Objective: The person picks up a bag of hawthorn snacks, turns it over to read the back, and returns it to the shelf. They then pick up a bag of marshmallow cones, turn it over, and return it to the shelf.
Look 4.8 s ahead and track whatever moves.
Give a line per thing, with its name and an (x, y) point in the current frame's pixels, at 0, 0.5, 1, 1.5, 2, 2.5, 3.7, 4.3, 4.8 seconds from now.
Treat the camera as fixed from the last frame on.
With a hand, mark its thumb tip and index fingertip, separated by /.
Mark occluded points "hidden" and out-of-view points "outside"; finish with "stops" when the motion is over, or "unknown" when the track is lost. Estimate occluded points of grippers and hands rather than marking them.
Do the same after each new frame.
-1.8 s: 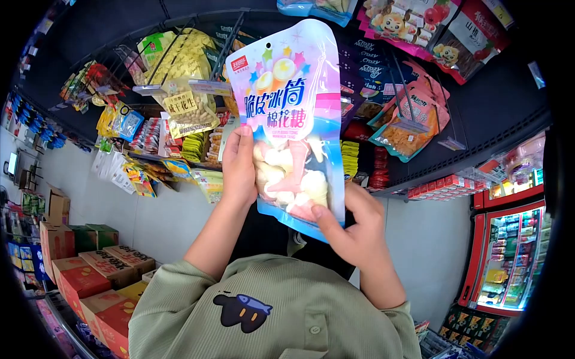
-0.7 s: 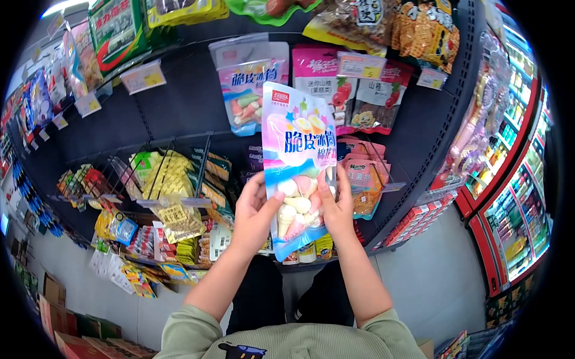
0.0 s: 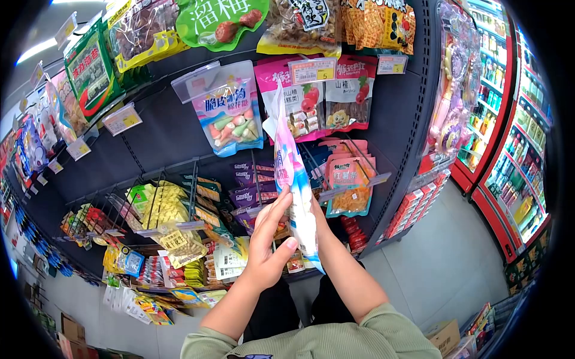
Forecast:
pink and blue bag of marshmallow cones: (295, 180) (290, 189) (262, 189) (249, 197) (242, 197) (242, 193) (242, 189) (225, 208) (226, 208)
left hand: (296, 239)/(288, 195) (285, 240)/(279, 199) (250, 221)/(247, 202) (233, 222)/(227, 208) (226, 224)/(219, 210) (235, 233)/(208, 213) (271, 252)/(234, 217) (243, 257)/(219, 221) (224, 254)/(224, 221)
right hand: (303, 187)/(288, 179) (300, 190)/(293, 179) (293, 198)/(305, 178) (289, 210)/(290, 193) (273, 227)/(274, 205) (268, 230)/(273, 206) (264, 259)/(263, 219) (248, 286)/(236, 229) (270, 250)/(271, 220)

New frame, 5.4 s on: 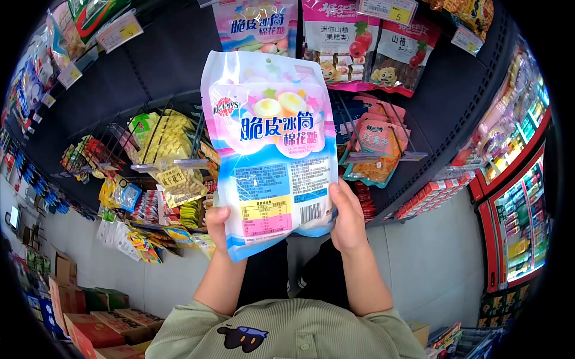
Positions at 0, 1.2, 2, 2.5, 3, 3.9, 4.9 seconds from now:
pink and blue bag of marshmallow cones: (272, 153) (271, 139) (294, 141) (266, 140) (260, 140) (292, 145) (262, 140)
left hand: (218, 207)/(248, 174) (226, 184)/(239, 181) (245, 186)/(255, 186) (219, 188)/(234, 189) unknown
right hand: (334, 184)/(319, 170) (324, 183)/(322, 169) (340, 186)/(337, 171) (315, 184)/(312, 170) (306, 183)/(304, 168) (339, 185)/(333, 169) (294, 193)/(300, 169)

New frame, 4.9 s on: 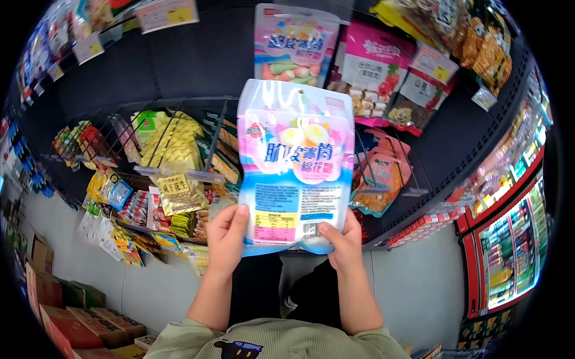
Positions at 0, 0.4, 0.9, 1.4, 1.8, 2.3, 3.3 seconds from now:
pink and blue bag of marshmallow cones: (295, 166) (321, 154) (279, 168) (301, 167) (298, 149) (303, 114) (297, 72)
left hand: (242, 206)/(251, 207) (276, 235)/(269, 206) (316, 260)/(286, 206) (300, 232)/(293, 205) (277, 206)/(271, 180) (275, 173)/(275, 146) (274, 94)/(269, 87)
right hand: (321, 222)/(325, 198) (330, 224)/(344, 202) (293, 274)/(310, 232) (333, 252)/(345, 225) (343, 208)/(350, 179) (345, 186)/(357, 157) (329, 107)/(332, 103)

